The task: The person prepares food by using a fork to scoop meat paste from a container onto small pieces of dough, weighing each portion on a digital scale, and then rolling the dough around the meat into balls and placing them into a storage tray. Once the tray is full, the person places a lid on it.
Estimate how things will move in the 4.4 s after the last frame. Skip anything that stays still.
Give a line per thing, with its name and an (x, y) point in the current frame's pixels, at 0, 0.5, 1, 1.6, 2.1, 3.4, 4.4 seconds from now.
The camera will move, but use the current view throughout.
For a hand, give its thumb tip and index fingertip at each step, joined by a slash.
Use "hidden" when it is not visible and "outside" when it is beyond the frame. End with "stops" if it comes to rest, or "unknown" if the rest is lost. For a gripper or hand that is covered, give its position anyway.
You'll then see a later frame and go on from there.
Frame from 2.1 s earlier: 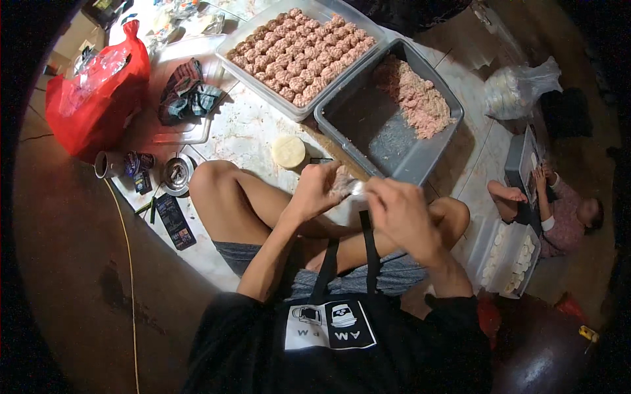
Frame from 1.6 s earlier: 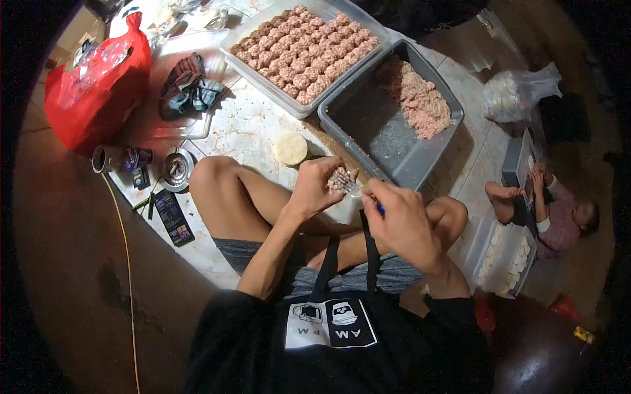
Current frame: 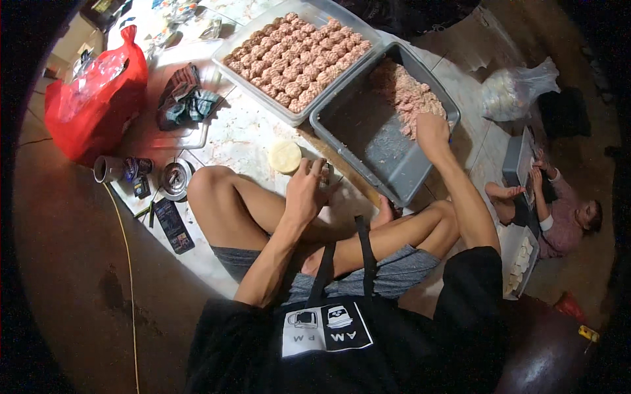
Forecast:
blue-handled fork: hidden (437, 147) (415, 160) (348, 183) (345, 189) (331, 179) (382, 142)
meat dumpling in dough wrapper: hidden (288, 158) (310, 157) (315, 175) (320, 169) (293, 165) (318, 170)
left hand: (324, 179)/(318, 163) (291, 151)/(289, 149) (289, 140)/(311, 135) (285, 149)/(324, 154) (283, 151)/(317, 149) (262, 146)/(303, 144) (332, 178)/(327, 159)
right hand: (418, 128)/(417, 131) (411, 137)/(416, 139) (420, 163)/(409, 152) (362, 192)/(357, 182) (360, 189)/(356, 182) (336, 186)/(329, 177) (363, 157)/(365, 154)

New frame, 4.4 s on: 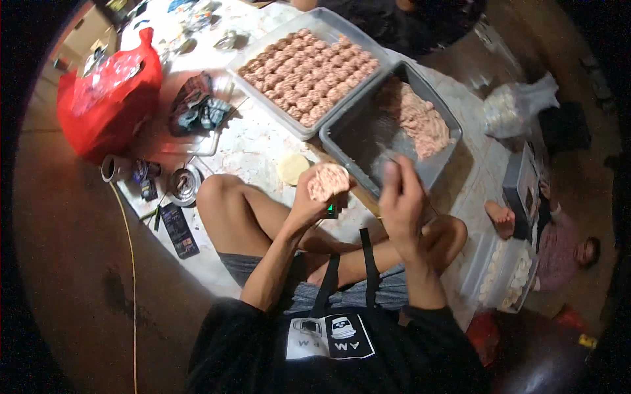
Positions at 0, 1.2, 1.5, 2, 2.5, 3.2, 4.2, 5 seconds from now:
blue-handled fork: (390, 158) (363, 201) (359, 208) (353, 206) (360, 206) (350, 211) (383, 166) (383, 166)
meat dumpling in dough wrapper: (328, 182) (323, 179) (328, 188) (327, 184) (340, 189) (332, 187) (315, 197) (306, 203)
left hand: (341, 190)/(336, 172) (352, 192)/(339, 176) (354, 197)/(338, 183) (358, 195)/(343, 188) (345, 196)/(337, 186) (343, 177)/(332, 168) (332, 180)/(316, 190) (334, 192)/(316, 195)
right hand: (372, 171)/(373, 169) (366, 211)/(365, 208) (364, 217)/(362, 212) (364, 219)/(363, 216) (371, 207)/(374, 209) (366, 210)/(366, 211) (326, 190)/(326, 184) (310, 25)/(334, 35)

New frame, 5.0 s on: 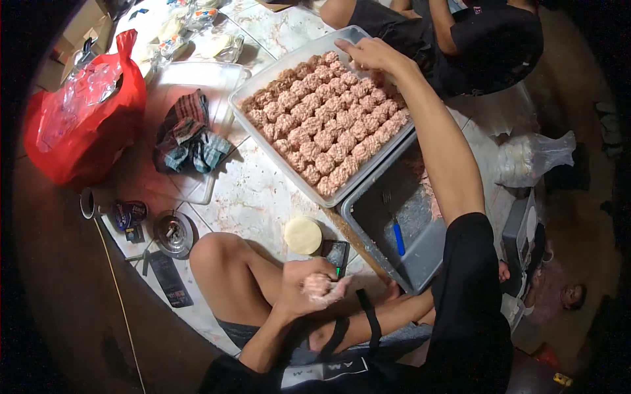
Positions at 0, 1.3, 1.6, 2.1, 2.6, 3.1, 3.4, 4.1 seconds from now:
blue-handled fork: (394, 224) (394, 224) (394, 224) (394, 224) hidden hidden hidden (370, 277)
meat dumpling in dough wrapper: hidden hidden hidden hidden hidden (296, 230) (287, 238) (314, 244)
left hand: (348, 277)/(328, 279) (277, 242)/(297, 235) (278, 241)/(300, 237) (310, 236)/(304, 223) (301, 230)/(303, 220) (300, 229)/(295, 226) (268, 219)/(293, 214) (271, 225)/(322, 220)
right hand: (336, 46)/(360, 62) (339, 43)/(367, 60) (342, 42)/(366, 61) (389, 196)/(401, 189) (449, 210)/(448, 208) (437, 221)/(436, 221) (439, 227)/(439, 224) (369, 287)/(367, 276)

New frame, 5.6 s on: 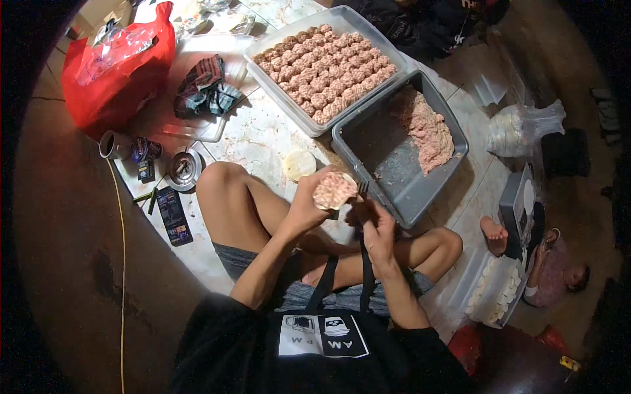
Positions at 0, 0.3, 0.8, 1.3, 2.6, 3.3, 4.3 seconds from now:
blue-handled fork: (367, 201) (379, 197) (379, 212) (359, 216) (417, 199) (370, 209) (405, 178)
meat dumpling in dough wrapper: (334, 190) (327, 187) (330, 192) (335, 196) (329, 180) (337, 189) (307, 173)
left hand: (349, 195)/(343, 180) (350, 203)/(344, 191) (361, 206)/(344, 187) (363, 208)/(342, 191) (344, 195)/(332, 185) (353, 204)/(340, 193) (333, 173)/(319, 168)
right hand: (366, 207)/(360, 208) (376, 211)/(370, 201) (375, 219)/(372, 216) (364, 223)/(361, 225) (422, 207)/(420, 206) (382, 209)/(381, 208) (412, 183)/(415, 184)

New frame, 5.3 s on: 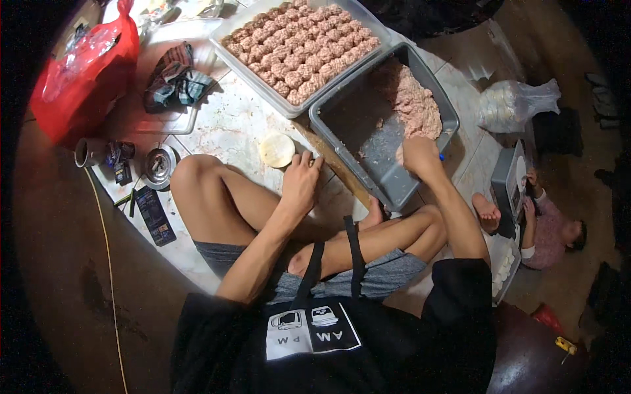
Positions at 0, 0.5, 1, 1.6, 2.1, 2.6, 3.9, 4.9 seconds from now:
blue-handled fork: (434, 155) (413, 124) (384, 148) (344, 168) (378, 156) (355, 151) (329, 152) (358, 143)
meat dumpling in dough wrapper: hidden hidden (279, 145) (301, 160) (298, 155) (316, 162) (291, 156) (336, 183)
left hand: (310, 182)/(319, 156) (289, 155)/(288, 150) (253, 126)/(282, 122) (264, 137)/(307, 136) (278, 133)/(316, 130) (296, 143)/(331, 134) (275, 139)/(310, 128) (342, 198)/(346, 181)
right hand: (413, 153)/(415, 151) (413, 130)/(409, 121) (381, 156)/(373, 150) (346, 175)/(343, 168) (367, 168)/(369, 159) (341, 164)/(340, 164) (314, 168)/(316, 167) (350, 168)/(353, 169)

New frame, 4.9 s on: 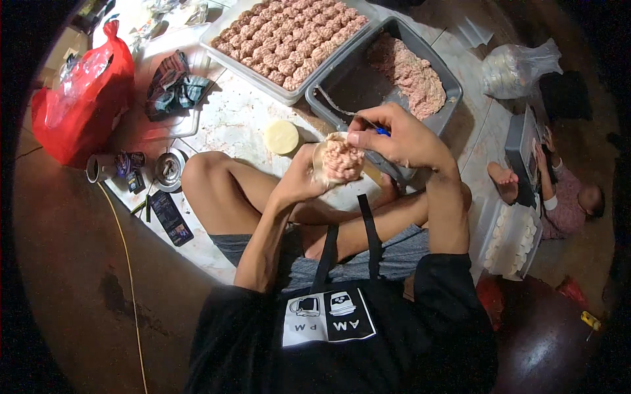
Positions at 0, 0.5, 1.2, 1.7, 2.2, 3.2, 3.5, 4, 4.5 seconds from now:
blue-handled fork: (353, 116) (369, 154) (376, 187) (374, 186) (383, 166) (406, 137) (392, 152) (379, 160) (365, 174)
meat dumpling in dough wrapper: (338, 160) (340, 191) (284, 144) (301, 144) (317, 159) (293, 166) (333, 165) (322, 152) (324, 154)
left hand: (347, 174)/(349, 158) (346, 194)/(343, 172) (311, 146)/(299, 133) (325, 151)/(318, 138) (340, 159)/(328, 150) (309, 168)/(304, 155) (349, 169)/(342, 157) (344, 153)/(328, 142) (360, 164)/(333, 145)
right hand: (347, 142)/(352, 144) (355, 170)/(356, 162) (376, 190)/(379, 192) (379, 188)/(383, 187) (393, 169)/(391, 168) (402, 148)/(403, 148) (396, 161)/(391, 154) (380, 167)/(374, 169) (369, 179)/(369, 182)

